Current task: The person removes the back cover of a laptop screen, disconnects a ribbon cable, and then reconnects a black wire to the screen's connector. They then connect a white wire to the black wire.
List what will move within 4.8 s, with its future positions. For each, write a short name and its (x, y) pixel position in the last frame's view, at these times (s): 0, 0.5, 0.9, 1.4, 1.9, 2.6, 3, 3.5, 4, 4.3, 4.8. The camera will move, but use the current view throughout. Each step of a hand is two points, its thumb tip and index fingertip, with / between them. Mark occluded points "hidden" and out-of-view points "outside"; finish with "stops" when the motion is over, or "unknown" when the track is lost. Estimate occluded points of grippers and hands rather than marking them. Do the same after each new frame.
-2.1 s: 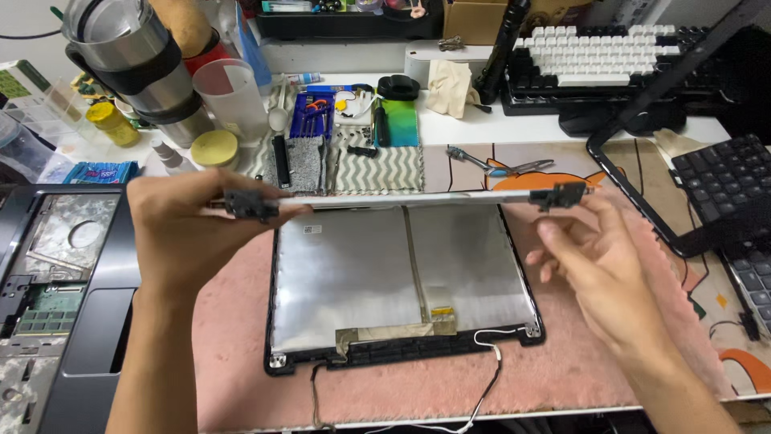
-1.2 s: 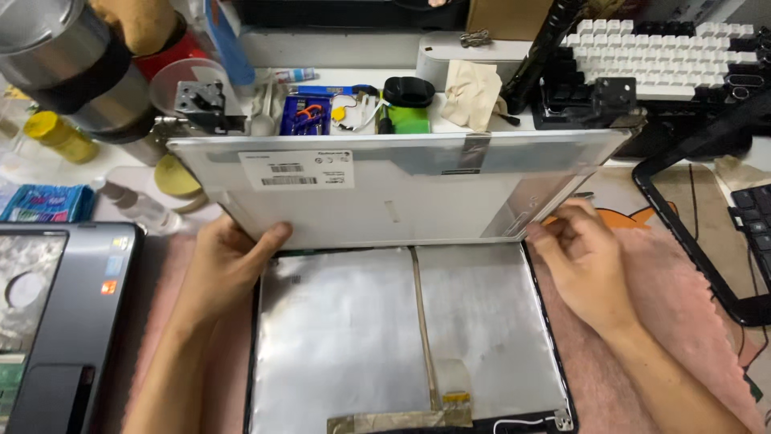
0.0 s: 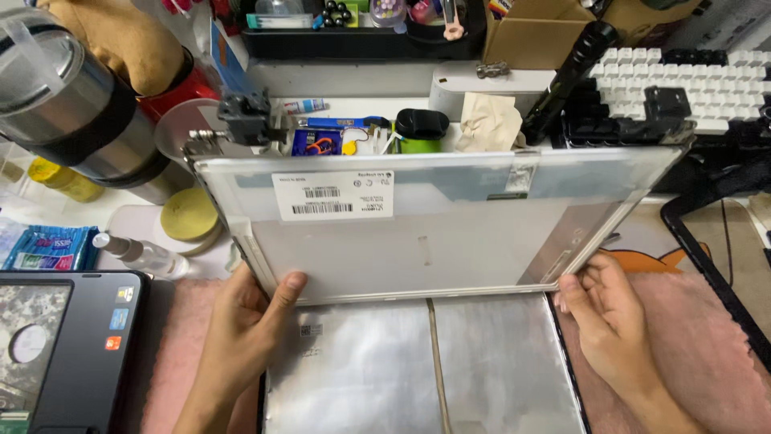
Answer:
white-backed laptop LCD panel: (428, 227) (440, 244) (438, 229) (404, 215) (352, 179) (325, 173) (323, 179) (308, 186) (370, 198) (420, 209) (505, 219)
beige display ribbon cable with wire leads: (445, 410) (445, 410) (445, 410) (445, 410) (445, 410) (445, 410) outside outside outside stops
left hand: (297, 277)/(300, 254) (303, 283)/(309, 267) (244, 280)/(270, 321) (188, 274)/(266, 281) (140, 251)/(225, 256) (154, 256)/(220, 277) (151, 258)/(217, 274) (135, 273)/(188, 311) (190, 262)/(264, 253) (217, 265)/(292, 253) (309, 303)/(354, 318)
right hand: (567, 278)/(564, 262) (575, 288)/(576, 280) (588, 284)/(581, 257) (649, 278)/(621, 215) (452, 311)/(451, 305) (434, 315)/(442, 312) (444, 315)/(449, 316) (458, 321)/(456, 330) (495, 327)/(494, 303) (563, 345)/(582, 335) (766, 322)/(728, 232)

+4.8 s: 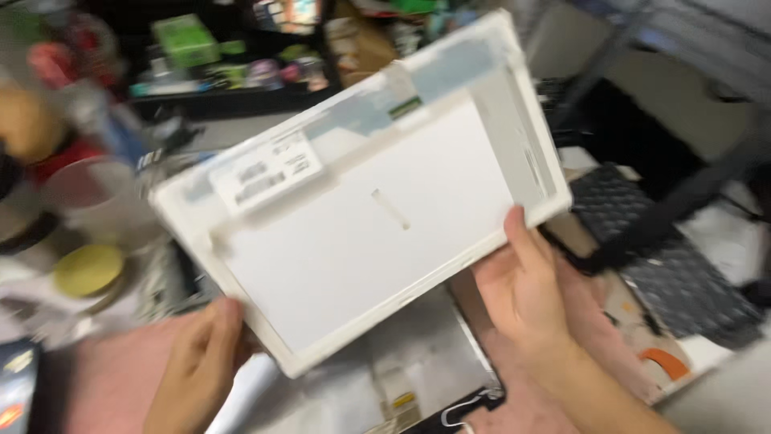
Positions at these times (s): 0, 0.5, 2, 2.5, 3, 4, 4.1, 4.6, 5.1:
white-backed laptop LCD panel: (371, 197) (704, 116) hidden hidden (481, 208) stops
beige display ribbon cable with wire leads: (388, 422) (388, 422) (388, 422) (388, 422) (388, 422) (388, 422) (384, 433) (389, 411) outside
left hand: (232, 304)/(277, 315) (279, 313)/(294, 296) (275, 304)/(292, 293) (267, 300)/(284, 288) (253, 308)/(266, 297) (312, 324)/(319, 307) (313, 325)/(320, 307) (342, 347)/(349, 350) (337, 394)/(361, 395)
right hand: (515, 210)/(495, 172) outside unknown

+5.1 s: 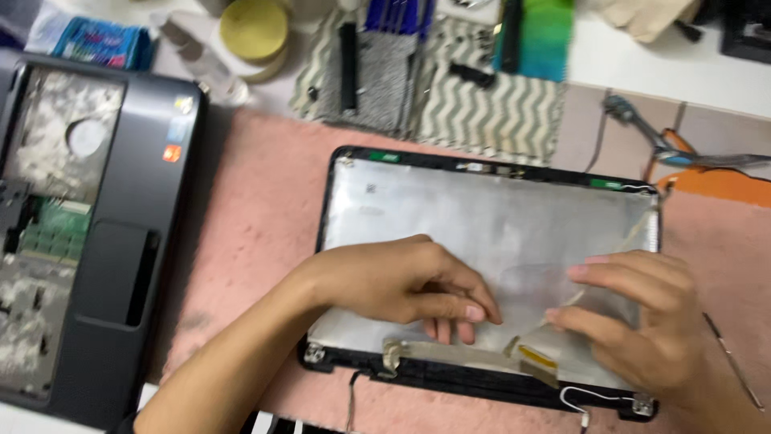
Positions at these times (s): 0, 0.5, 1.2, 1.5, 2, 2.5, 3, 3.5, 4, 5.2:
beige display ribbon cable with wire leads: (472, 358) (485, 349) (479, 351) (480, 354) (524, 324) (593, 245) (591, 222) (595, 226) (589, 213) (583, 221)
left hand: (475, 318)/(495, 328) (376, 366)/(400, 345) (371, 375)/(402, 361) (375, 381)/(406, 367) (420, 333)/(456, 321) (497, 265)/(495, 260) (538, 292)/(518, 284) (539, 294)/(522, 288) (543, 288)/(519, 286) (546, 311)/(520, 301)
right hand: (552, 315)/(552, 310) (582, 293)/(574, 301) (566, 277)/(561, 290) (560, 288)/(553, 294) (599, 262)/(591, 256) (688, 366)/(688, 332) (509, 339)/(543, 324) (552, 323)/(538, 324) (573, 310)/(568, 311) (586, 311)/(589, 306)

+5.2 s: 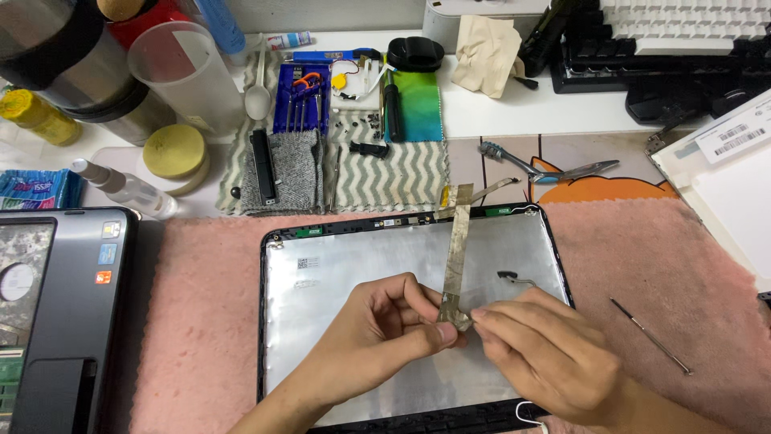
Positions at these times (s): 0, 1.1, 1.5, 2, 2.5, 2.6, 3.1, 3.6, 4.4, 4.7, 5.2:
beige display ribbon cable with wire leads: (458, 247) (453, 244) (448, 240) (466, 246) (459, 253) (455, 248) (456, 249) (470, 254) (480, 272) (492, 314) (493, 276)
left hand: (453, 331)/(430, 329) (451, 330)/(428, 326) (443, 322)/(424, 320) (422, 298)/(410, 297) (381, 257)/(395, 262) (374, 252)/(382, 255) (368, 246)/(380, 242) (394, 259)/(403, 250) (443, 312)/(455, 283) (453, 327)/(470, 304) (447, 328)/(453, 298)
right hand: (479, 322)/(480, 317) (476, 318)/(479, 311) (465, 322)/(489, 321) (454, 362)/(485, 326) (498, 307)/(513, 301) (502, 305)/(516, 299) (524, 286)/(514, 267) (524, 283)/(528, 272) (500, 312)/(522, 314) (481, 335)/(488, 313) (533, 278)/(593, 275)

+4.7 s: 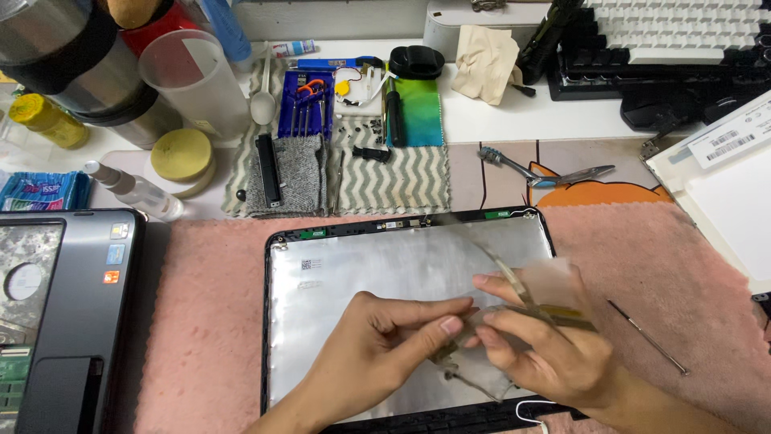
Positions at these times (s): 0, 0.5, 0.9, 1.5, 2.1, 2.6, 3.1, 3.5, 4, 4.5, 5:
beige display ribbon cable with wire leads: (494, 313) (494, 277) (494, 291) (469, 307) (469, 303) (467, 301) stops
left hand: (457, 326)/(473, 305) (450, 327)/(455, 298) (445, 310)/(448, 307) (454, 339)/(452, 298) (454, 338)/(459, 304) (455, 323)/(465, 299) (442, 302)/(446, 290) (443, 303)/(446, 296) (445, 306)/(446, 295) (444, 302)/(449, 303) (450, 318)/(451, 290)
right hand: (483, 334)/(490, 313) (534, 279)/(592, 276) (536, 311)/(610, 307) (497, 322)/(497, 308) (481, 312)/(485, 302) (478, 318)/(485, 302) (489, 308)/(488, 280) (493, 313)/(488, 301) (503, 307)/(487, 298) (519, 301)/(491, 282) (498, 316)/(494, 276)

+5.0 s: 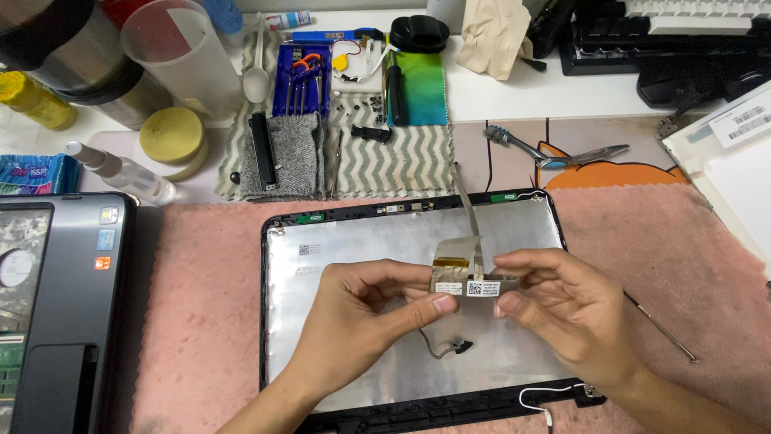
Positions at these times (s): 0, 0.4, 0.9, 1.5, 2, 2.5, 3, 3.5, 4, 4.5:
beige display ribbon cable with wire leads: (470, 285) (469, 285) (466, 278) (439, 244) (442, 251) (436, 247) (473, 326) (470, 308) (473, 292) (486, 316)
left hand: (452, 307)/(453, 278) (450, 302)/(450, 287) (440, 291)/(444, 282) (421, 266)/(428, 263) (423, 273)/(431, 266) (419, 272)/(422, 263) (453, 338)/(458, 331) (446, 323)/(453, 315) (444, 305)/(449, 292) (449, 322)/(460, 303)
right hand: (502, 304)/(498, 262) (495, 303)/(499, 276) (500, 299)/(501, 241) (449, 363)/(457, 343) (523, 264)/(522, 258) (523, 269)/(524, 263) (509, 296)/(512, 278) (519, 270)/(524, 262) (514, 347)/(504, 241) (478, 337)/(475, 288)

